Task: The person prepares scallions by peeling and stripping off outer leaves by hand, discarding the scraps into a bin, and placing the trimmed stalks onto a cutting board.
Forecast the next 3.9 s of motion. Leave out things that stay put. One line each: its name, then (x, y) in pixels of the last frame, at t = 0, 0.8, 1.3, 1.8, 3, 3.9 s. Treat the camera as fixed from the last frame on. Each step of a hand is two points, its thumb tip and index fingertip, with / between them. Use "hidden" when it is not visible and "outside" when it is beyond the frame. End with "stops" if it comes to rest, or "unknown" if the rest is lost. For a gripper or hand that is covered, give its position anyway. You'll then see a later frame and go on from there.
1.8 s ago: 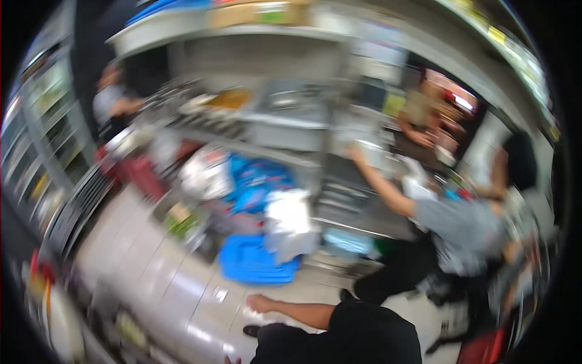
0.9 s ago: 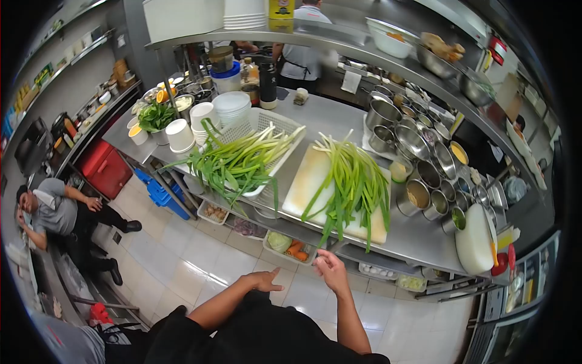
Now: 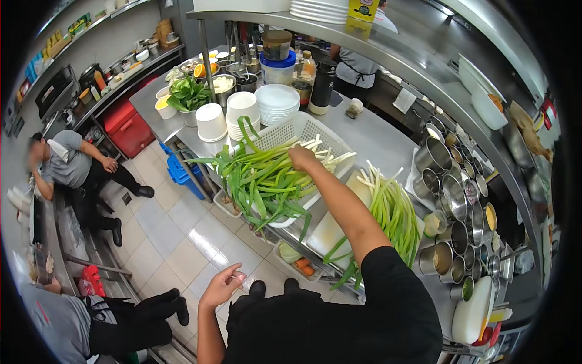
scallion stalk: (293, 157) (308, 119) (253, 156) (195, 184) (187, 204) (155, 210)
left hand: (244, 279)/(243, 265) (217, 228)/(210, 211) (252, 154)/(260, 150) (190, 172)/(203, 163) (180, 189)/(187, 197) (138, 197)/(150, 202)
right hand: (297, 163)/(294, 159) (324, 109)/(318, 105) (265, 136)/(255, 128) (243, 205)/(236, 195) (212, 224)/(218, 224) (225, 251)/(225, 254)

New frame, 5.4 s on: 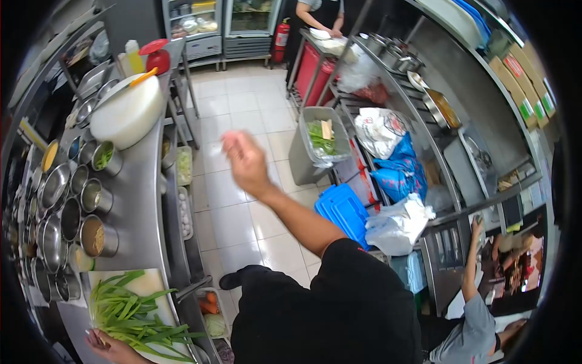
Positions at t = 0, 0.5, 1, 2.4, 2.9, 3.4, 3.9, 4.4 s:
gray plastic waste bin: (320, 144) (320, 144) (320, 144) (307, 146) (286, 172) (250, 214) (249, 340) hidden
left hand: (96, 332)/(87, 335) (141, 360)/(122, 360) (229, 334)/(205, 328) (269, 271)/(261, 277) (276, 293)/(270, 298) (273, 343)/(267, 346) (267, 359)/(261, 363) outside
right hand: (228, 143)/(226, 142) (296, 180)/(301, 186) (275, 229)/(283, 230) (307, 162)/(309, 158) (269, 189)/(268, 184) (231, 234)/(232, 232) outside/(211, 363) outside

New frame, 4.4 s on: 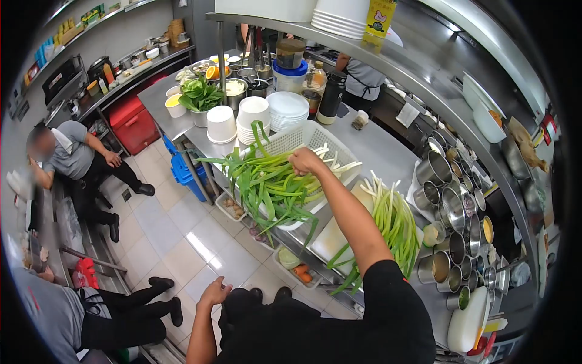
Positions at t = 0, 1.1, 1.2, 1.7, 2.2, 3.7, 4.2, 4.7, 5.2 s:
slender scallion stalk: (293, 161) (312, 127) (319, 125) (238, 144) (192, 177) (174, 198) (159, 194) (205, 173) (354, 224)
torn green scallion leaf: hidden hidden hidden hidden hidden hidden (233, 233) (283, 236) (350, 296)
left hand: (231, 287)/(221, 277) (200, 216)/(198, 203) (202, 204)/(199, 188) (238, 155)/(230, 134) (201, 183)/(198, 170) (172, 181)/(180, 190) (151, 179)/(160, 185) (203, 154)/(211, 162) (364, 213)/(364, 218)
right hand: (289, 158)/(293, 165) (329, 117)/(334, 118) (333, 117)/(339, 120) (242, 145)/(259, 139) (201, 175)/(201, 168) (205, 221)/(213, 228) (231, 195)/(219, 209) (287, 206)/(278, 208) (343, 292)/(340, 287)

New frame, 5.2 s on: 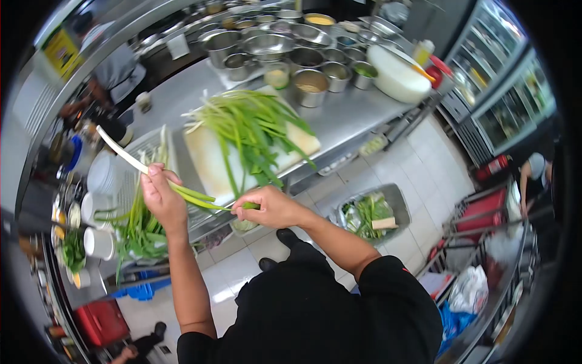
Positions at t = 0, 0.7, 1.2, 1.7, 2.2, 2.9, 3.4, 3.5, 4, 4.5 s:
slender scallion stalk: (164, 182) (220, 138) (213, 148) hidden hidden hidden hidden hidden hidden hidden
long broad-leafed scallion: hidden hidden hidden hidden (131, 210) (112, 206) (84, 190) (76, 195) (77, 227) (66, 255)
left hand: (153, 169)/(164, 168) (219, 127)/(226, 126) (215, 137)/(211, 141) (143, 167)/(135, 159) (132, 206)/(131, 203) (115, 190)/(116, 194) (72, 168)/(79, 160) (61, 173)/(68, 163) (58, 215)/(63, 199) (41, 243)/(42, 226)
right hand: (240, 214)/(238, 212) (418, 184)/(414, 184) (365, 150)/(367, 156) (359, 163)/(362, 160) (307, 139)/(307, 137) (263, 136)/(262, 135) (177, 175)/(172, 175) (171, 184)/(166, 186) (148, 230)/(144, 230) (136, 246)/(134, 248)

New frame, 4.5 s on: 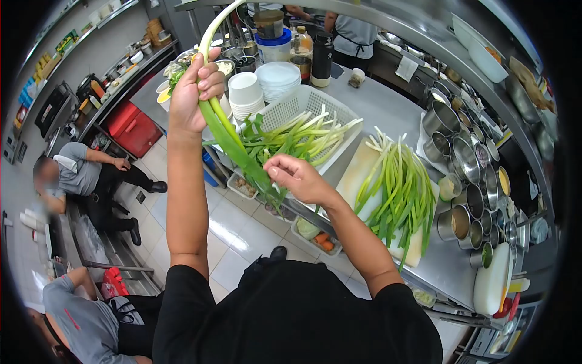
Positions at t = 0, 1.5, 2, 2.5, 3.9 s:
long broad-leafed scallion: (207, 96) (164, 99) (147, 110) (163, 115) (379, 177)
left hand: (197, 57)/(219, 51) (134, 73)/(145, 68) (117, 88)/(128, 82) (121, 85)/(135, 74) (393, 157)/(389, 142)
right hand: (270, 174)/(263, 170) (263, 177)/(255, 194) (286, 182)/(281, 195) (328, 186)/(318, 193) (361, 316)/(363, 316)

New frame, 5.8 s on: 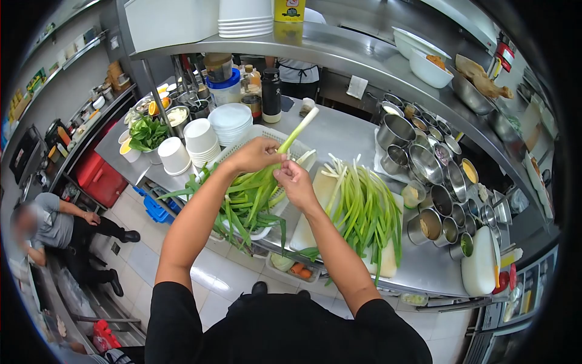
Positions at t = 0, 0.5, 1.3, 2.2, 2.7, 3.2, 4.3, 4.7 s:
thick scallion stalk: (281, 151) (282, 161) (379, 218) (462, 325) (447, 328) (429, 332) (420, 339) (419, 346)
outer scallion leaf: hidden hidden (375, 269) (383, 354) hidden hidden hidden hidden
left hand: (283, 159)/(279, 158) (275, 174)/(284, 168) (361, 223)/(378, 216) (460, 332)/(461, 325) (447, 334)/(445, 329) (428, 337)/(430, 331) (416, 344)/(418, 340) (412, 351)/(416, 349)
right hand: (276, 172)/(275, 168) (283, 175)/(282, 173) (406, 244)/(403, 241) (388, 352)/(388, 354) (428, 353)/(427, 347) (422, 337)/(426, 330) (414, 349)/(416, 342) (410, 358)/(412, 350)

